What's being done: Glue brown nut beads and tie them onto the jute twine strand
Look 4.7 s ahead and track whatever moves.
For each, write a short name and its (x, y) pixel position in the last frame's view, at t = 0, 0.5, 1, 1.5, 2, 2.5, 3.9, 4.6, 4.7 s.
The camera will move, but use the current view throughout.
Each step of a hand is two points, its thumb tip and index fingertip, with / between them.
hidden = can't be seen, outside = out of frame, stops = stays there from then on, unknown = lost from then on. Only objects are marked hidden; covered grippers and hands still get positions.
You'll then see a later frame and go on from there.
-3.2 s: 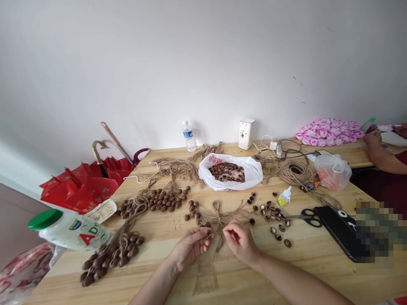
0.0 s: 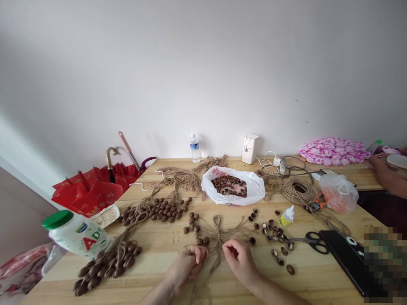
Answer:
left hand: (206, 258)/(197, 261) (206, 253)/(193, 258) (206, 250)/(194, 258) (206, 251)/(194, 257) (206, 249)/(194, 256) (205, 249)/(194, 256) (205, 249)/(193, 256) (202, 246)/(190, 253) (202, 246)/(190, 253)

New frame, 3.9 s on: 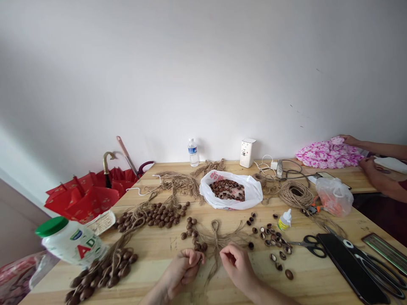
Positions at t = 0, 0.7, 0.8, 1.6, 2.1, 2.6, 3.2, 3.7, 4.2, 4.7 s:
brown nut bead: (201, 257) (200, 256) (199, 256) (200, 257) (199, 256) (199, 255) (199, 256) (198, 256) (196, 263) (196, 267)
looped jute twine bundle with nut beads: (216, 239) (216, 240) (216, 240) (216, 241) (216, 240) (216, 240) (216, 240) (216, 241) (216, 243) (216, 247)
left hand: (202, 255)/(190, 263) (199, 253)/(187, 261) (199, 253)/(187, 261) (199, 254)/(187, 262) (199, 254)/(187, 262) (199, 253)/(187, 260) (200, 253)/(188, 263) (202, 258)/(204, 247) (201, 260)/(202, 257) (173, 243)/(174, 256)
right hand: (223, 254)/(223, 263) (223, 253)/(222, 262) (223, 254)/(222, 263) (223, 254)/(222, 263) (223, 253)/(222, 262) (223, 253)/(222, 262) (222, 253)/(222, 262) (223, 253)/(221, 262) (222, 254)/(220, 263) (264, 243)/(264, 254)

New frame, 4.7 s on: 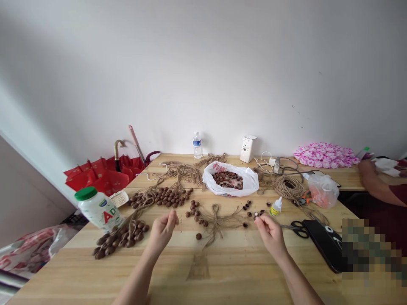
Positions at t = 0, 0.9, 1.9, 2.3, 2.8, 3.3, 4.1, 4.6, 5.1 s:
left hand: (181, 214)/(182, 225) (199, 252)/(212, 248) (213, 238)/(220, 236) (214, 237)/(220, 237) (185, 225)/(187, 228) (199, 224)/(201, 222) (210, 229)/(208, 233) (212, 232)/(210, 237) (213, 234)/(212, 237)
right hand: (256, 220)/(255, 228) (217, 264)/(214, 250) (235, 243)/(231, 246) (230, 252)/(226, 256) (248, 229)/(246, 234) (269, 234)/(267, 234) (216, 232)/(211, 232) (217, 234)/(214, 236) (219, 235)/(219, 239)

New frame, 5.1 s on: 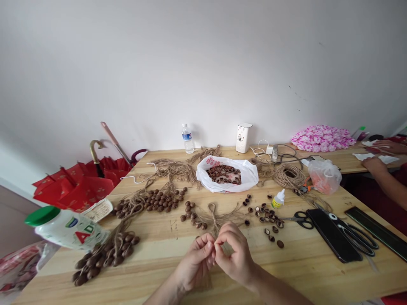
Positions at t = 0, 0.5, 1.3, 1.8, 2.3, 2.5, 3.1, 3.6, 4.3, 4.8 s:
left hand: (213, 243)/(212, 245) (212, 244)/(214, 247) (211, 240)/(214, 248) (210, 243)/(214, 243) (212, 255)/(214, 251) (211, 263)/(215, 256) (209, 260)/(214, 256) (212, 266)/(218, 262) (213, 263)/(217, 263) (212, 262)/(211, 265)
right hand: (220, 244)/(219, 250) (220, 245)/(220, 251) (221, 245)/(220, 251) (220, 242)/(217, 248) (217, 245)/(216, 240) (217, 251)/(215, 244) (231, 252)/(217, 258) (217, 260)/(218, 262) (216, 259)/(221, 260) (214, 262)/(217, 265)

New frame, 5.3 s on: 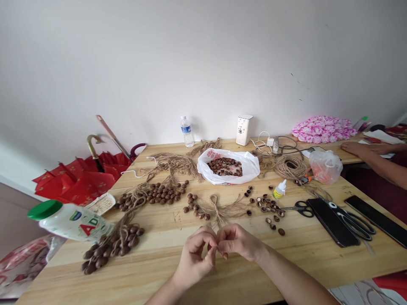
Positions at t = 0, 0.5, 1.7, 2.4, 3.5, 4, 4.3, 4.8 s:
left hand: (215, 247)/(214, 251) (217, 242)/(216, 244) (213, 237)/(212, 238) (213, 236)/(210, 239) (215, 235)/(217, 237) (218, 241)/(217, 240) (217, 240)/(216, 239) (219, 243)/(219, 242)
right hand: (219, 248)/(222, 250) (219, 243)/(222, 244) (245, 240)/(239, 249) (245, 222)/(235, 246) (220, 240)/(218, 235) (220, 245)/(216, 244) (224, 245)/(219, 247) (225, 244)/(224, 247)

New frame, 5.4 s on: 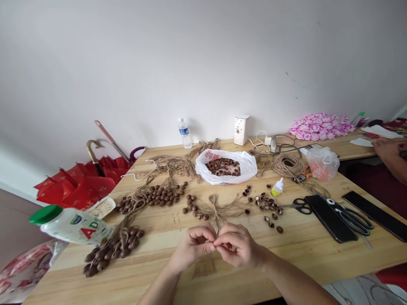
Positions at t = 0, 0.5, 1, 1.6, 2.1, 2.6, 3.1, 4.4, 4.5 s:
left hand: (215, 247)/(216, 246) (217, 251)/(217, 248) (217, 249)/(216, 246) (217, 248)/(214, 248) (214, 247)/(218, 245) (220, 245)/(215, 250) (216, 248)/(209, 261) (217, 162)/(219, 158) (216, 168)/(219, 164)
right hand: (219, 248)/(214, 249) (221, 249)/(220, 253) (220, 249)/(218, 252) (220, 248)/(217, 251) (223, 242)/(222, 244) (218, 242)/(220, 240) (217, 266)/(220, 256) (219, 250)/(219, 249) (221, 250)/(220, 248)

